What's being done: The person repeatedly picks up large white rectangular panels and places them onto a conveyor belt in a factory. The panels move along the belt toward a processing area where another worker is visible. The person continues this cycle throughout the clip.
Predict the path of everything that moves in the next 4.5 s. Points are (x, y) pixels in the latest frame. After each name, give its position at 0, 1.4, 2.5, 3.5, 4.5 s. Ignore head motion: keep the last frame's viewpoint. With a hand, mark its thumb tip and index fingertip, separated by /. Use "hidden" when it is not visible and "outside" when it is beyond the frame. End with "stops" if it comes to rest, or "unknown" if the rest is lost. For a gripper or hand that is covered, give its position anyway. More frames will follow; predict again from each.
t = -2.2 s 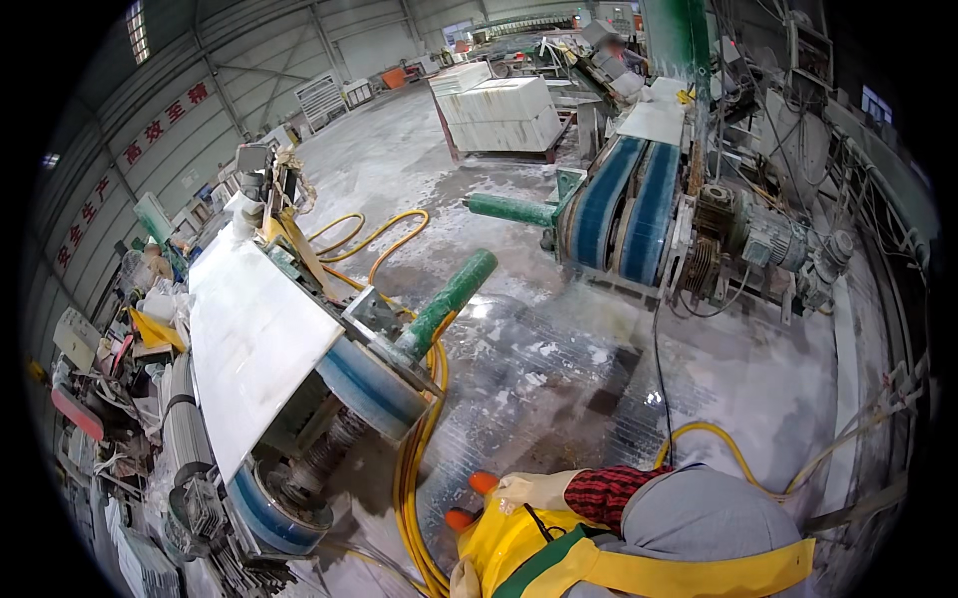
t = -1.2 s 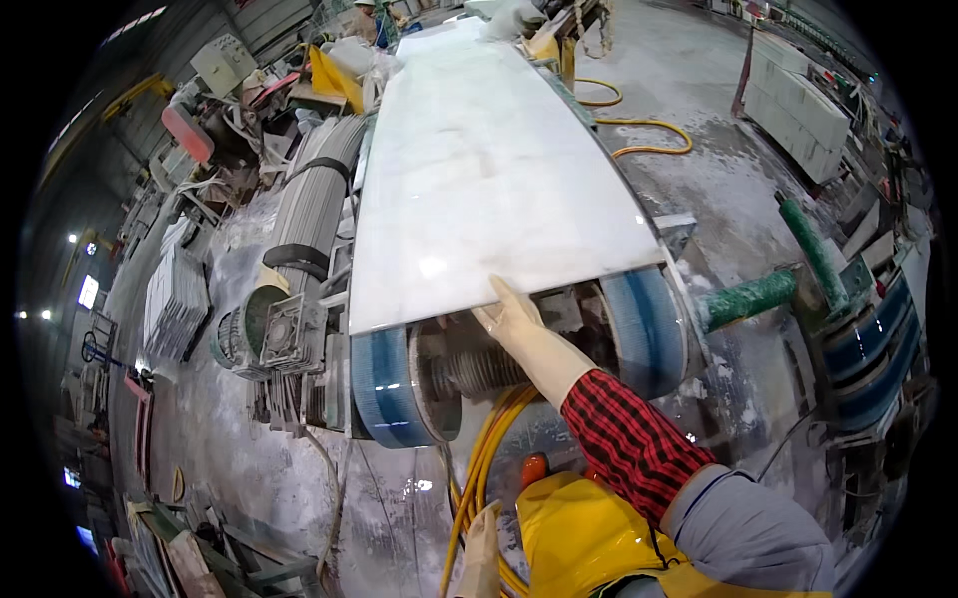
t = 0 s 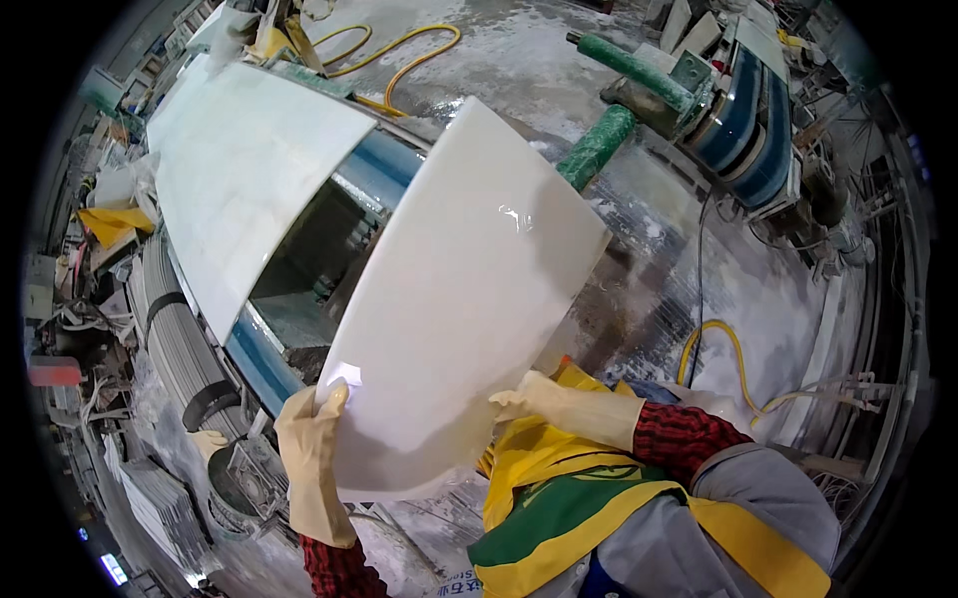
white rectangular stone panel: (457, 296) (766, 147) (781, 90) (773, 77) (766, 75)
left hand: (341, 389)/(328, 393) (694, 133)/(682, 146) (701, 123)/(699, 140) (715, 103)/(718, 117) (602, 84)/(606, 99)
right hand: (492, 391)/(490, 390) (767, 185)/(760, 188) (769, 198)/(755, 204) (764, 157)/(752, 157) (746, 173)/(728, 180)

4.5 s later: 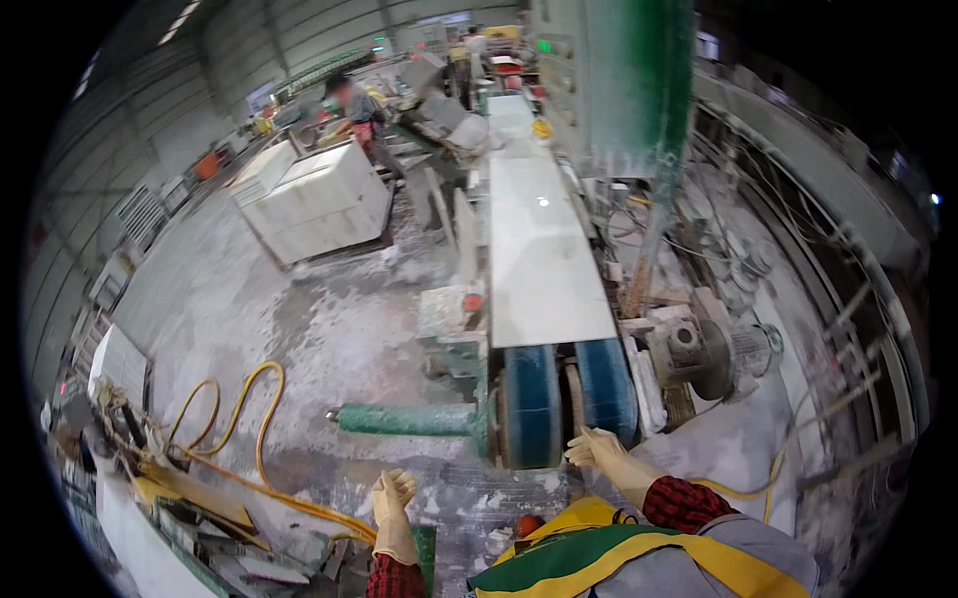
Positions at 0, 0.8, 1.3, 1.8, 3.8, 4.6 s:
left hand: (381, 471)/(398, 471) outside outside unknown
right hand: (584, 424)/(570, 444) (523, 564)/(532, 575) outside outside outside outside

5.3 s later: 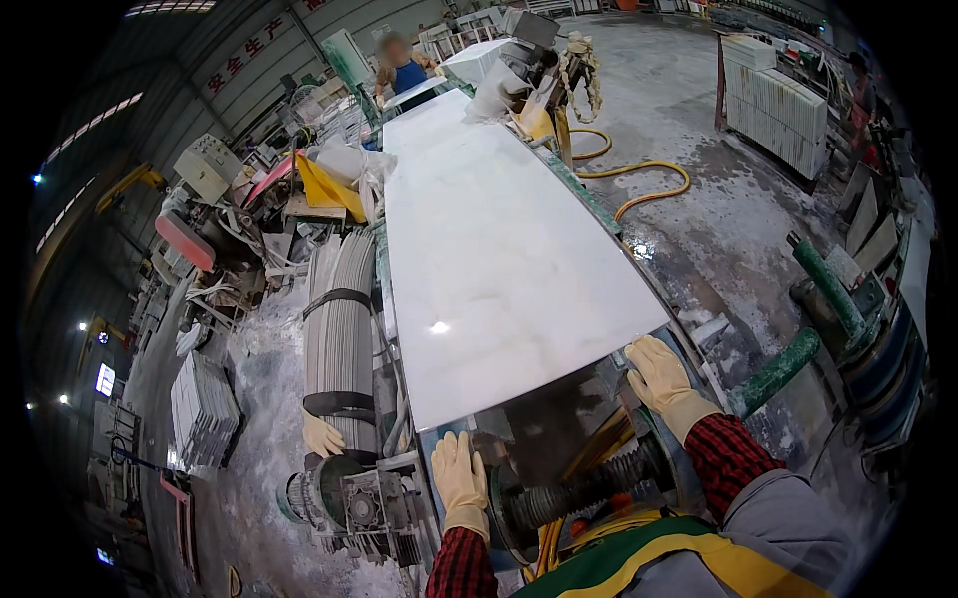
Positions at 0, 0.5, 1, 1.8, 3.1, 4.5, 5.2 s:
right hand: (635, 375)/(631, 351) (637, 377)/(633, 353) (637, 380)/(635, 356) (639, 383)/(637, 360) (647, 383)/(640, 367) (650, 389)/(644, 374) (652, 393)/(646, 378)

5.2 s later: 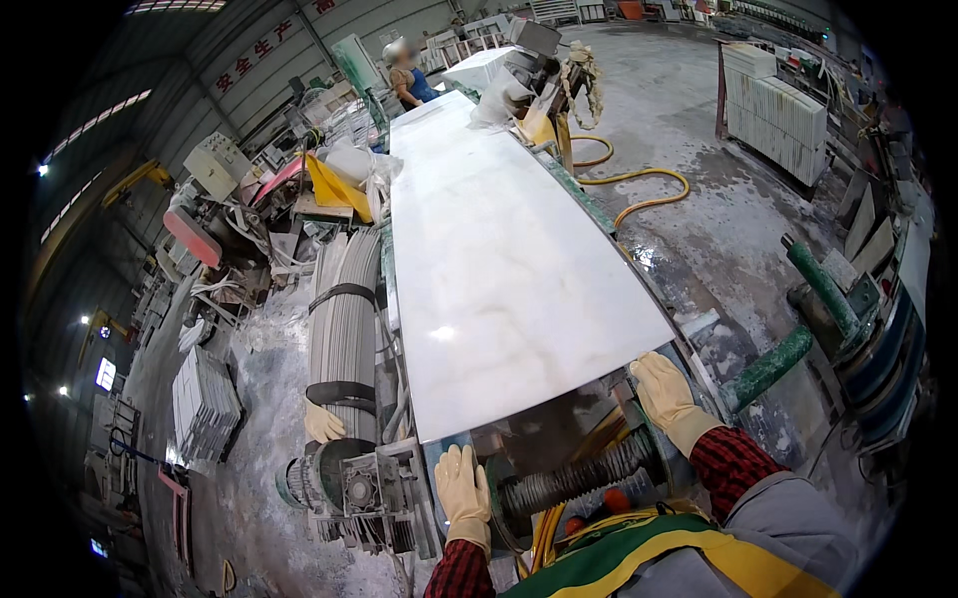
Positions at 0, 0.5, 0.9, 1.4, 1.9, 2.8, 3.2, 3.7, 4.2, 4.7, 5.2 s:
left hand: (480, 469)/(466, 449) (481, 472)/(467, 452) (481, 474)/(468, 453) (482, 477)/(468, 456) (483, 479)/(470, 460) (485, 484)/(471, 464) (486, 486)/(472, 467) (487, 490)/(473, 470) (488, 492)/(473, 473) stops
right hand: (643, 385)/(638, 369) (645, 387)/(638, 371) (646, 389)/(640, 372) (647, 393)/(641, 375) (648, 395)/(642, 377) (650, 399)/(644, 382) (651, 402)/(645, 385) (653, 404)/(647, 389) (654, 407)/(649, 391) stops

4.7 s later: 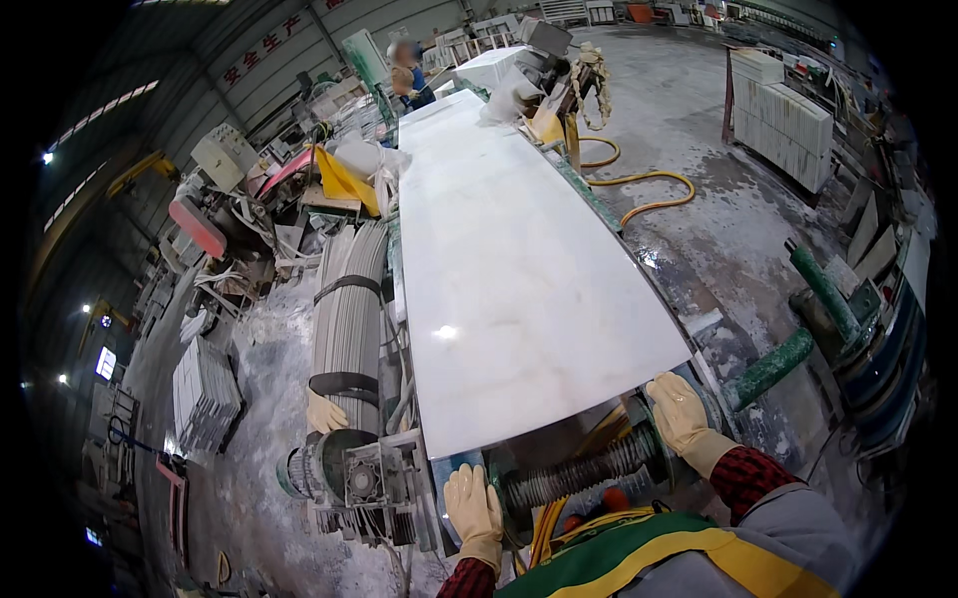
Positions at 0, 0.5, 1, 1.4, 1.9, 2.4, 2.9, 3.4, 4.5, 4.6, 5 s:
left hand: (491, 488)/(478, 468) (493, 491)/(479, 471) (493, 494)/(479, 475) (495, 496)/(480, 477) (495, 499)/(481, 481) (496, 501)/(481, 482) (497, 503)/(483, 485) (499, 506)/(483, 488) (497, 511)/(482, 492) stops
right hand: (660, 406)/(653, 389) (661, 408)/(654, 391) (662, 410)/(656, 394) (664, 412)/(657, 396) (664, 416)/(658, 399) (665, 418)/(660, 400) (666, 421)/(660, 403) (668, 424)/(663, 407) (668, 430)/(664, 412) (668, 431)/(663, 412) (649, 454)/(642, 442)

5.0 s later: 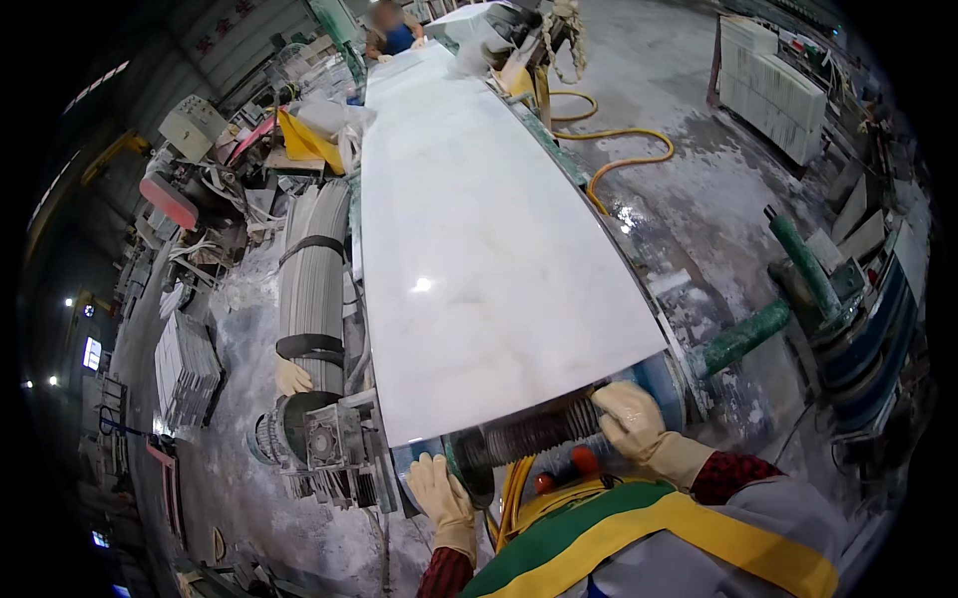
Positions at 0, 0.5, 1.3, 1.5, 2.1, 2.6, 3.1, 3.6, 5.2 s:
white rectangular stone panel: (506, 311) (504, 325) (579, 420) (590, 427) (807, 336) (863, 391) (891, 348) (892, 331) (910, 298)
left hand: (451, 475)/(443, 458) (424, 475)/(428, 463) (475, 404)/(464, 395) (462, 429)/(455, 418) (734, 328)/(716, 333) (809, 348)/(795, 359) (839, 329)/(829, 341) (832, 339)/(816, 354) (860, 308)/(861, 322)
right hand: (607, 418)/(599, 406) (517, 377)/(520, 373) (550, 483)/(541, 481) (551, 498)/(540, 493) (811, 391)/(806, 380) (845, 439)/(857, 416) (873, 410)/(880, 390) (846, 432)/(838, 434) (877, 374)/(869, 368)

